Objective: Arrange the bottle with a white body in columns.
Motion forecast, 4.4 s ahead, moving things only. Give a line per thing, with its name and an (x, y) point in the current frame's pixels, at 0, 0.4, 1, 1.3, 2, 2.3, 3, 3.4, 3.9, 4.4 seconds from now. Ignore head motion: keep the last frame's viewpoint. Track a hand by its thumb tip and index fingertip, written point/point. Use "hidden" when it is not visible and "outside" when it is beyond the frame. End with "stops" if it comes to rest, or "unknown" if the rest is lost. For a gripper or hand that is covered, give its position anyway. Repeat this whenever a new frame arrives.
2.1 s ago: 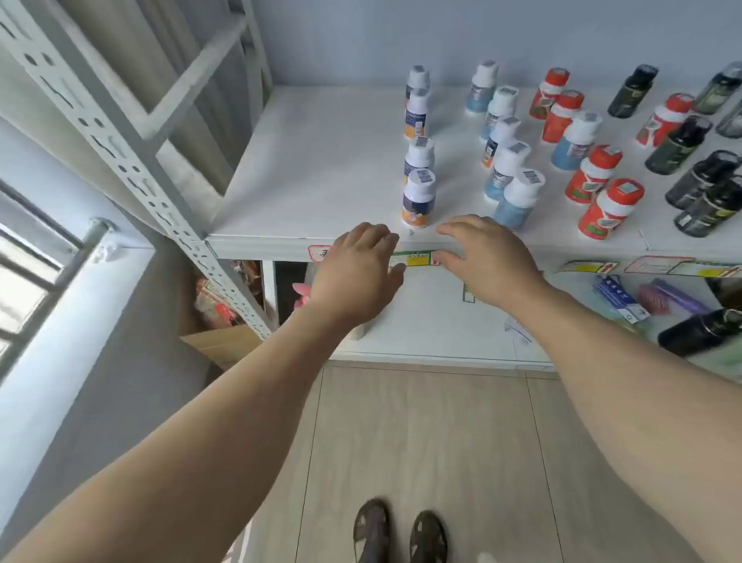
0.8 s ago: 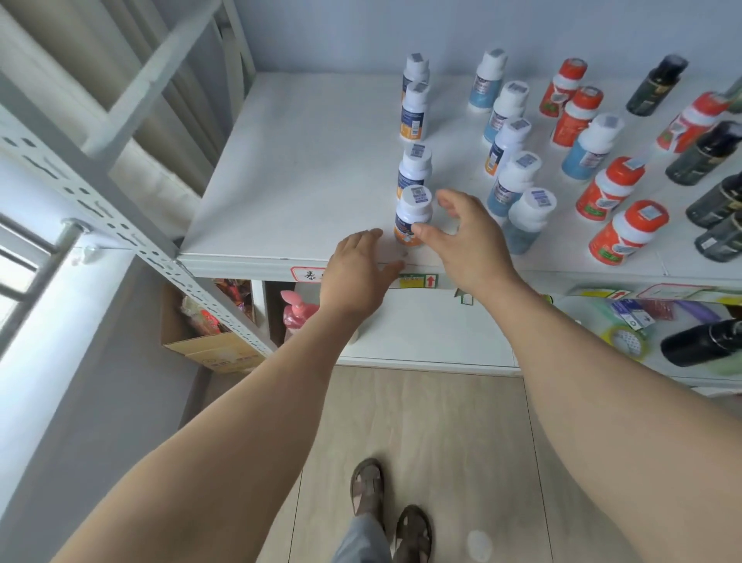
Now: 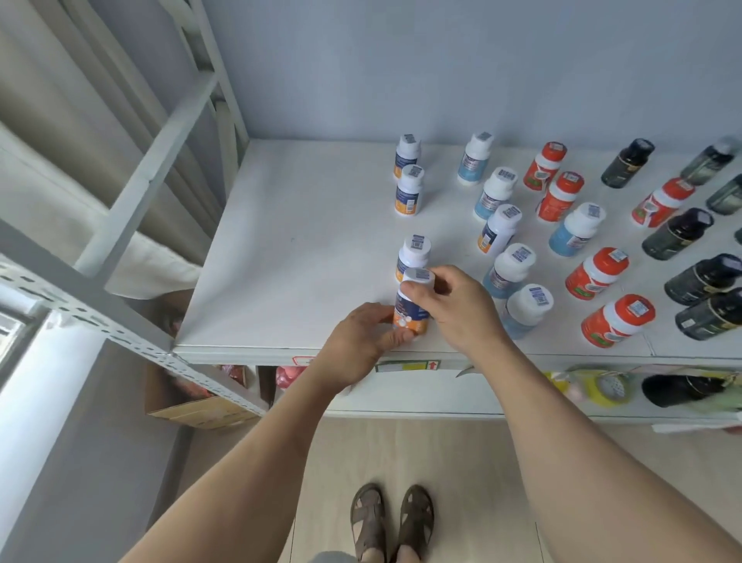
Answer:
white bottle with navy and orange label: (413, 254) (413, 254) (413, 254) (412, 258) (408, 240) (411, 243) (411, 261) stops
white bottle with navy and orange label: (408, 190) (408, 190) (408, 190) (408, 190) (408, 190) (408, 190) (408, 190) (409, 193) (405, 175) (406, 169)
left hand: (414, 329)/(416, 314) (413, 323)/(414, 311) (387, 288)/(380, 266) (396, 273)/(383, 250) (413, 259)/(412, 248) (415, 260)/(411, 247) (390, 239)/(384, 224) (396, 202)/(383, 185) (407, 190)/(405, 182) (410, 181)/(407, 177)
right hand: (403, 284)/(414, 285) (404, 282)/(414, 276) (419, 262)/(432, 244) (407, 260)/(410, 231) (402, 215)/(404, 216) (406, 226)/(407, 221) (406, 228)/(413, 202) (403, 188)/(410, 169) (401, 155)/(403, 154) (403, 141)/(405, 141)

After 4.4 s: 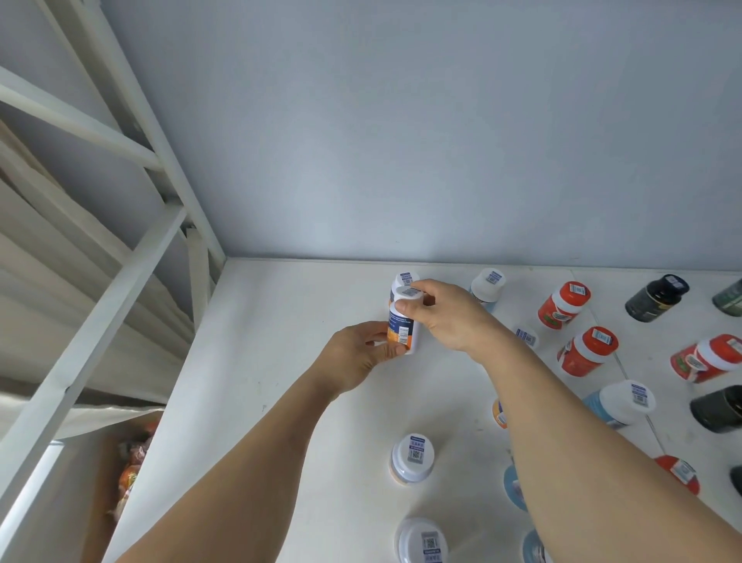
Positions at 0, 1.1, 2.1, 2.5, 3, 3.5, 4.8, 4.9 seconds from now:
white bottle with navy and orange label: (403, 322) (405, 337) stops
left hand: (408, 345)/(405, 331) (384, 309)/(375, 289) (390, 291)/(384, 274) (382, 293)/(378, 274) (404, 331)/(401, 339) (542, 504)/(520, 500) outside outside
right hand: (400, 298)/(402, 288) (401, 294)/(406, 278) (393, 271)/(398, 259) (390, 291)/(402, 267) (448, 317)/(448, 325) (620, 485)/(605, 486) outside outside

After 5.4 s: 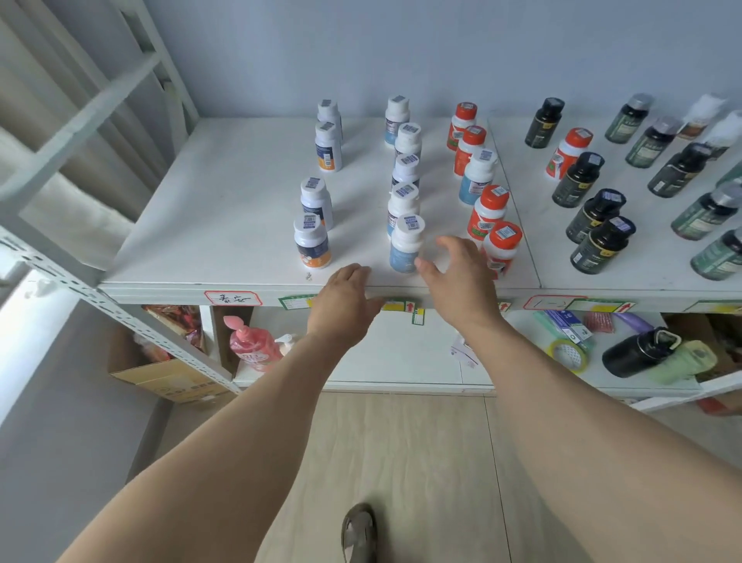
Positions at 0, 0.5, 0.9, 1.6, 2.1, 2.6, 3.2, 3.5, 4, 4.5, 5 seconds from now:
white bottle with navy and orange label: (405, 172) (405, 172) (405, 172) (405, 172) (405, 172) (405, 172) (405, 172) (405, 172) (405, 172) (404, 170) (391, 124)
white bottle with light blue label: (402, 205) (402, 205) (402, 205) (402, 205) (402, 205) (406, 199) (407, 180) (404, 194) (404, 211) stops
left hand: (380, 295)/(365, 265) (406, 267)/(392, 264) (406, 258)/(402, 245) (390, 263)/(381, 238) (379, 240)/(370, 220) (395, 217)/(379, 200) (407, 197)/(405, 183) (393, 205)/(384, 185) (387, 194)/(381, 172) (383, 171)/(377, 151) (400, 149)/(393, 141)
right hand: (420, 258)/(436, 239) (396, 238)/(410, 215) (385, 209)/(401, 199) (397, 241)/(403, 218) (402, 198)/(419, 178) (402, 180)/(407, 162) (400, 144)/(403, 146) (398, 178)/(401, 162) (397, 191)/(405, 169) (397, 167)/(405, 162) (378, 107)/(405, 120)

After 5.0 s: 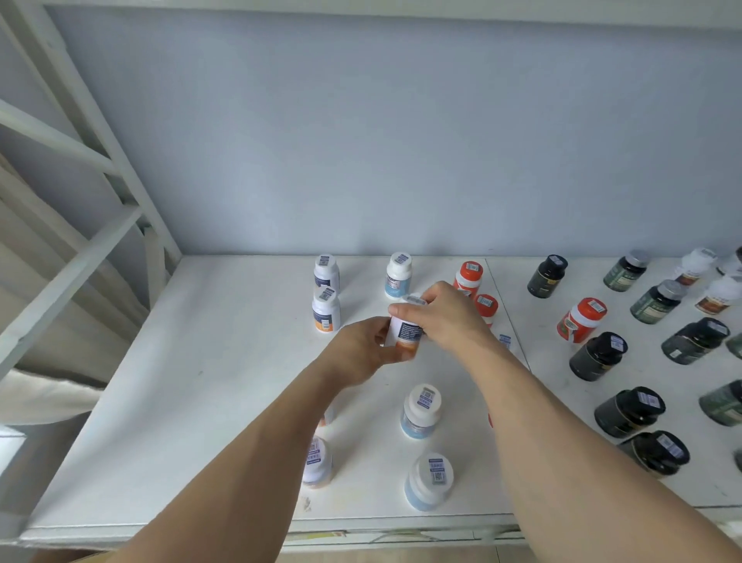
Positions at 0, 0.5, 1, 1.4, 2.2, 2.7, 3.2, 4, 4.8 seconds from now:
white bottle with navy and orange label: (406, 326) (405, 320) (359, 330) (323, 337) (323, 345) stops
white bottle with light blue label: (414, 314) (414, 314) (414, 314) (414, 314) (414, 314) (410, 308) (405, 293) (405, 316) (405, 319)
left hand: (415, 351)/(408, 342) (413, 345)/(407, 332) (330, 336)/(327, 325) (292, 329)/(294, 320) (359, 307)/(361, 291) (407, 330)/(394, 302) (411, 313)/(406, 305) (392, 317)/(386, 288) (387, 283)/(376, 262)
right hand: (390, 304)/(417, 310) (397, 297)/(407, 305) (346, 324)/(361, 314) (309, 334)/(324, 322) (392, 302)/(406, 276) (412, 294)/(409, 282) (400, 271)/(404, 260) (400, 316)/(402, 289) (393, 269)/(403, 261)

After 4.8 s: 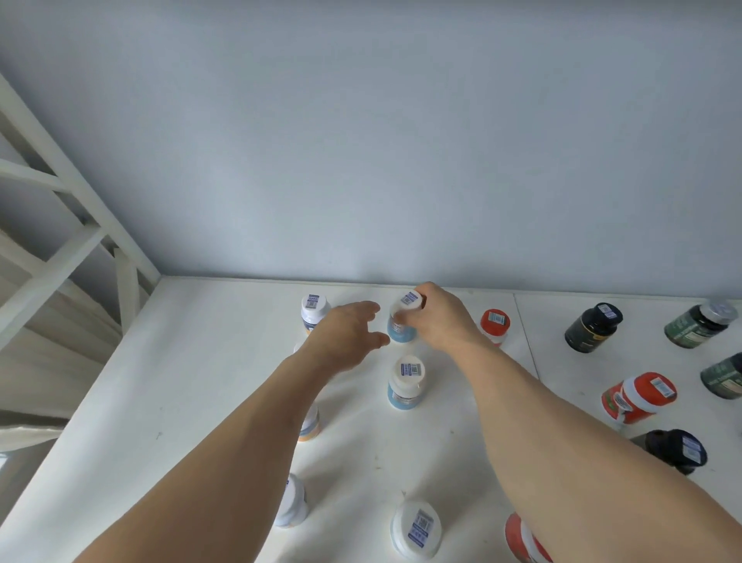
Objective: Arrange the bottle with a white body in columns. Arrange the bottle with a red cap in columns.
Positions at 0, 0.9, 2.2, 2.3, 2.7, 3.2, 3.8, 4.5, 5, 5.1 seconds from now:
white bottle with light blue label: (405, 317) (406, 293) (400, 308) stops
left hand: (386, 335)/(376, 303) (405, 315)/(406, 303) (428, 383)/(412, 369) (441, 424)/(425, 401) outside outside outside outside outside outside
right hand: (395, 315)/(409, 303) (396, 276)/(406, 272) (468, 374)/(457, 356) (480, 409)/(469, 386) outside/(590, 543) outside outside outside outside outside

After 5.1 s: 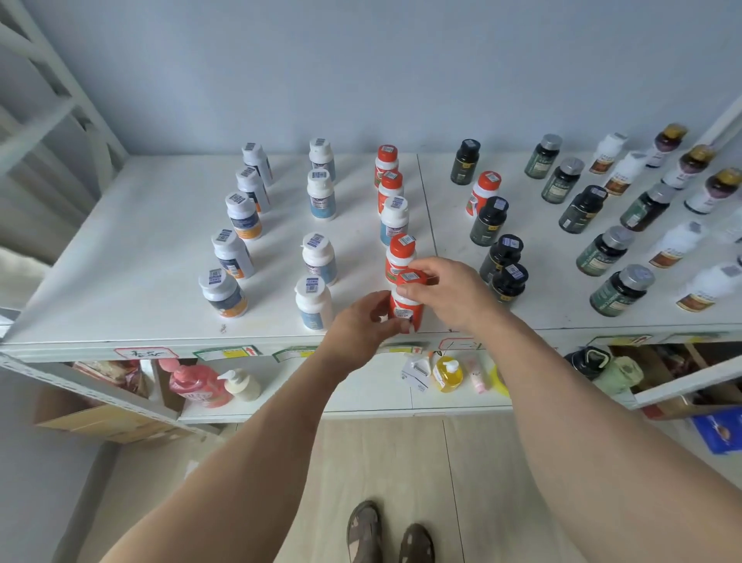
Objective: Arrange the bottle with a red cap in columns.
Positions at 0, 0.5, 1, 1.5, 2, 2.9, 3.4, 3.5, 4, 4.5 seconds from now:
white bottle with light blue label: (393, 218) (393, 218) (393, 218) (393, 218) (393, 218) (393, 218) (393, 218) (393, 219) (395, 201) (398, 198)
red-capped bottle with red label: (400, 255) (400, 255) (400, 255) (400, 255) (405, 246) (398, 259) (396, 271) stops
left hand: (412, 323)/(406, 303) (418, 313)/(414, 298) (390, 306)/(381, 276) (384, 258)/(371, 236) (407, 259)/(401, 249) (388, 254)/(382, 228) (384, 225)/(381, 199) (383, 216)/(379, 191) (394, 220)/(386, 206) (400, 211)/(396, 205)
right hand: (398, 287)/(405, 264) (403, 270)/(409, 254) (394, 296)/(398, 268) (399, 241)/(407, 220) (397, 222)/(399, 210) (384, 245)/(391, 227) (394, 205)/(406, 188) (391, 206)/(399, 186) (389, 177)/(393, 172) (390, 161)/(395, 167)

